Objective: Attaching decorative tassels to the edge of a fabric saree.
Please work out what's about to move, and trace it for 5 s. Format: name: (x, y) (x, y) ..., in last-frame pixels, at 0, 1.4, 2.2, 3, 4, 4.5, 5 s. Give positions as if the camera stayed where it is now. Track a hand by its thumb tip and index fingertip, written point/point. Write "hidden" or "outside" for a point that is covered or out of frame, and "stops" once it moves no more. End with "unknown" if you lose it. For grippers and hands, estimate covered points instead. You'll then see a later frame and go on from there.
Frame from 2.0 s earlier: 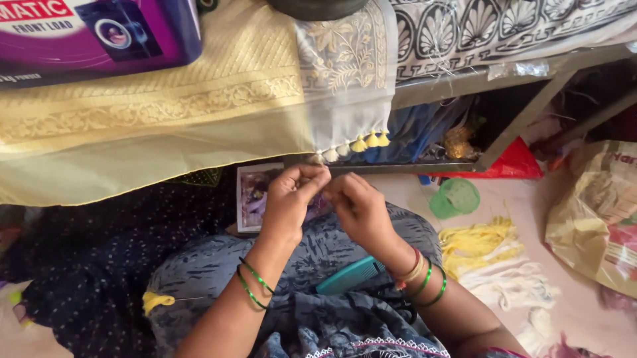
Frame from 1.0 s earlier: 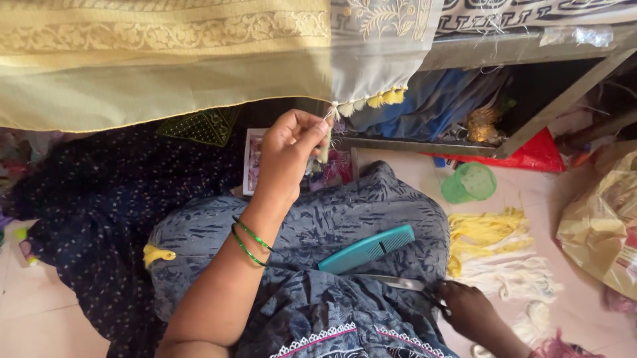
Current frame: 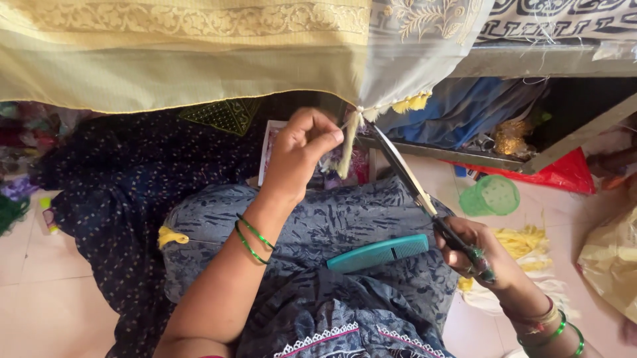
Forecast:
black-handled scissors: (430, 207) (426, 214) (426, 201) (451, 194) (466, 163) (441, 138) (422, 137)
cream thread bundle: (348, 147) (353, 120) (347, 145) (345, 144) (346, 151) (349, 144) (348, 140)
left hand: (340, 136)/(335, 137) (354, 129)/(342, 120) (346, 117)/(343, 115) (361, 114)/(359, 98) (357, 121)/(365, 121) (354, 126)/(365, 132) (352, 127)/(361, 129)
right hand: (447, 260)/(442, 248) (433, 263)/(439, 252) (433, 248)/(436, 239) (458, 241)/(465, 233) (478, 214)/(497, 182) (457, 181)/(473, 158) (434, 187)/(451, 155)

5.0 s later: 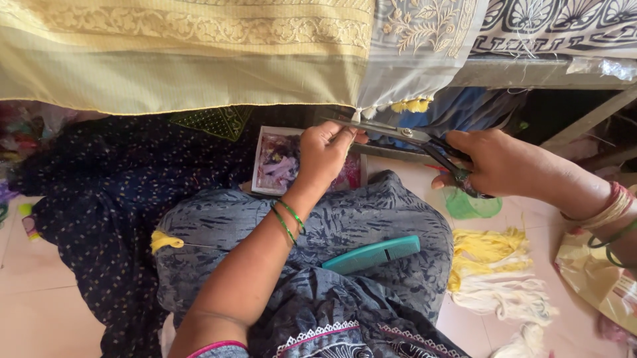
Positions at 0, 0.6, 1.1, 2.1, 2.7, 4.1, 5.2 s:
black-handled scissors: (420, 138) (412, 243) (390, 284) stops
cream thread bundle: (349, 141) (309, 223) (288, 236) (339, 185) hidden (221, 261) hidden
yellow thread bundle on a needle: (164, 241) (164, 241) (164, 241) (164, 241) (164, 241) (164, 241) (305, 214)
left hand: (354, 128)/(362, 130) (300, 223)/(307, 230) (265, 240)/(277, 244) (358, 208)/(355, 192) (343, 144)/(342, 121) (187, 283)/(183, 286) (322, 199)/(322, 186)
right hand: (435, 185)/(450, 155) (431, 268)/(430, 247) (323, 207)/(310, 200) (356, 194)/(358, 188) (611, 238)/(589, 239) (273, 237)/(276, 236) (333, 198)/(329, 189)

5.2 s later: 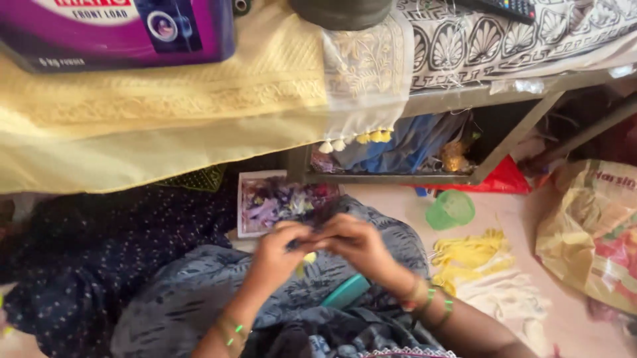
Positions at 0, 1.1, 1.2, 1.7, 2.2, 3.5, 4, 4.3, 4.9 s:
yellow thread bundle on a needle: (308, 260) (381, 236) (381, 229) (358, 223) (396, 224) (391, 204) (348, 188) (352, 189) hidden
left hand: (315, 247)/(311, 234) (395, 246)/(393, 248) (386, 247)/(382, 249) (369, 236)/(366, 236) (366, 222)/(364, 206) (354, 219)/(350, 211) (338, 175)/(340, 170) (340, 180)/(338, 169) (344, 179)/(341, 170)
right hand: (324, 245)/(317, 238) (410, 213)/(410, 213) (417, 200)/(417, 201) (366, 221)/(367, 218) (396, 202)/(394, 196) (408, 173)/(407, 174) (359, 173)/(356, 175) stops

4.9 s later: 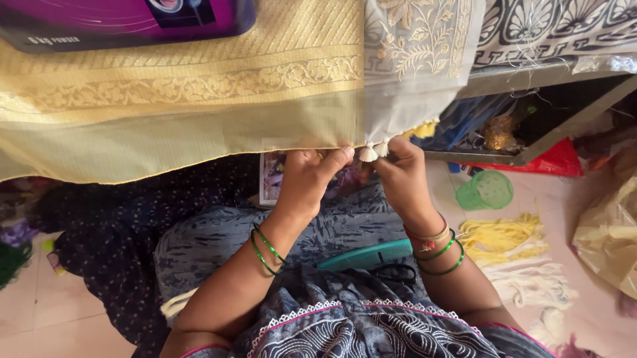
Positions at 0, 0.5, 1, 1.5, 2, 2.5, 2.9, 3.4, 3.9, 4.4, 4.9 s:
teal comb: (365, 257) (365, 257) (365, 257) (365, 257) (365, 257) (365, 257) (365, 257) (365, 257) (365, 257) (372, 259) (401, 205)
yellow thread bundle on a needle: hidden hidden (349, 162) (349, 166) (348, 170) (355, 147) (379, 131) (350, 157) (348, 156) (358, 152) (354, 150)
left hand: (349, 153)/(348, 143) (345, 151)/(344, 140) (345, 148)/(344, 135) (344, 143)/(353, 134) (349, 136)/(358, 135) (348, 133)/(362, 129) (350, 148)/(358, 144) (351, 152)/(363, 157) (342, 139)/(345, 129) (357, 137)/(360, 127) (357, 131)/(354, 135)
right hand: (367, 155)/(365, 153) (365, 156)/(361, 151) (355, 149)/(353, 145) (381, 161)/(388, 153) (366, 145)/(370, 137) (398, 105)/(405, 107) (435, 98)/(445, 99) (383, 169)/(367, 161) (356, 144)/(346, 144) (372, 259)/(362, 245) (403, 210)/(389, 199)

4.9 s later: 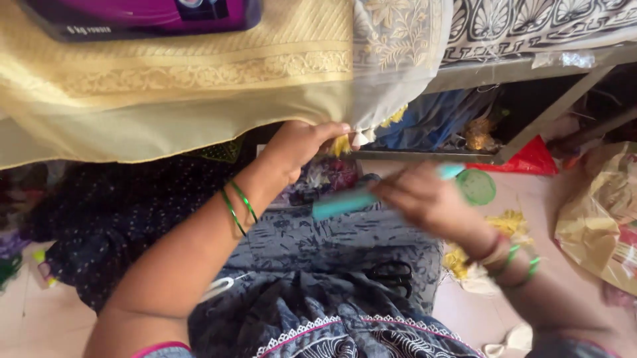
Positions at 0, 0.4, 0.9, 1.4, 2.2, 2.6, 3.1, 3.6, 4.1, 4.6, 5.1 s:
teal comb: (386, 193) (410, 146) (395, 159) (342, 256) stops
yellow thread bundle on a needle: (340, 145) (335, 143) (337, 147) (339, 135) (347, 151) (349, 150) (356, 149) (347, 146) (348, 161) (346, 147) (342, 148)
thin sewing needle with thread: hidden hidden hidden hidden hidden hidden (357, 166) (312, 153) (332, 166) (327, 163) (322, 166)
left hand: (342, 126)/(339, 131) (340, 126)/(343, 134) (339, 127)/(342, 135) (341, 149)/(346, 146) (345, 138)/(350, 134) (347, 134)/(352, 127) (348, 134)/(355, 136) (333, 130)/(340, 132) (341, 140)/(347, 143) (335, 130)/(347, 132) (330, 131)/(343, 135)
right hand: (389, 201)/(375, 190) (391, 158)/(376, 150) (390, 161)/(368, 149) (354, 144)/(342, 137) (419, 120)/(415, 118) unknown

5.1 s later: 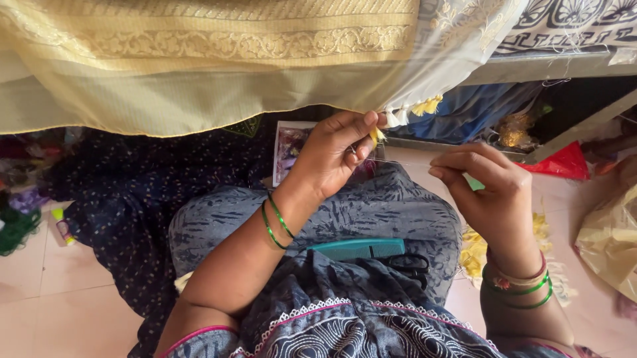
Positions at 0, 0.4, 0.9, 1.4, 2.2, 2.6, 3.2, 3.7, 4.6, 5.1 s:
yellow thread bundle on a needle: (376, 135) (383, 143) (373, 122) (373, 103) (362, 123) (365, 123) (370, 122) (373, 127) (380, 136) (376, 134)
thin sewing needle with thread: (353, 152) hidden hidden hidden (373, 136) hidden hidden hidden hidden (374, 123)
left hand: (367, 116)/(379, 121) (392, 130)/(393, 134) (374, 125)/(378, 134) (366, 107)/(363, 100) (360, 127)/(361, 123) (370, 124)/(368, 121) (364, 128)/(366, 124) (372, 116)/(375, 110) (372, 127)/(364, 127) (369, 129)/(364, 121)
right hand: (436, 170)/(438, 163) (437, 125)/(435, 118) (382, 115)/(375, 105) (362, 86)/(362, 82) (402, 156)/(385, 147) (369, 102)/(372, 94) (412, 143)/(402, 135) (374, 102)/(375, 91) (389, 121)/(386, 125) (387, 125)/(387, 124)

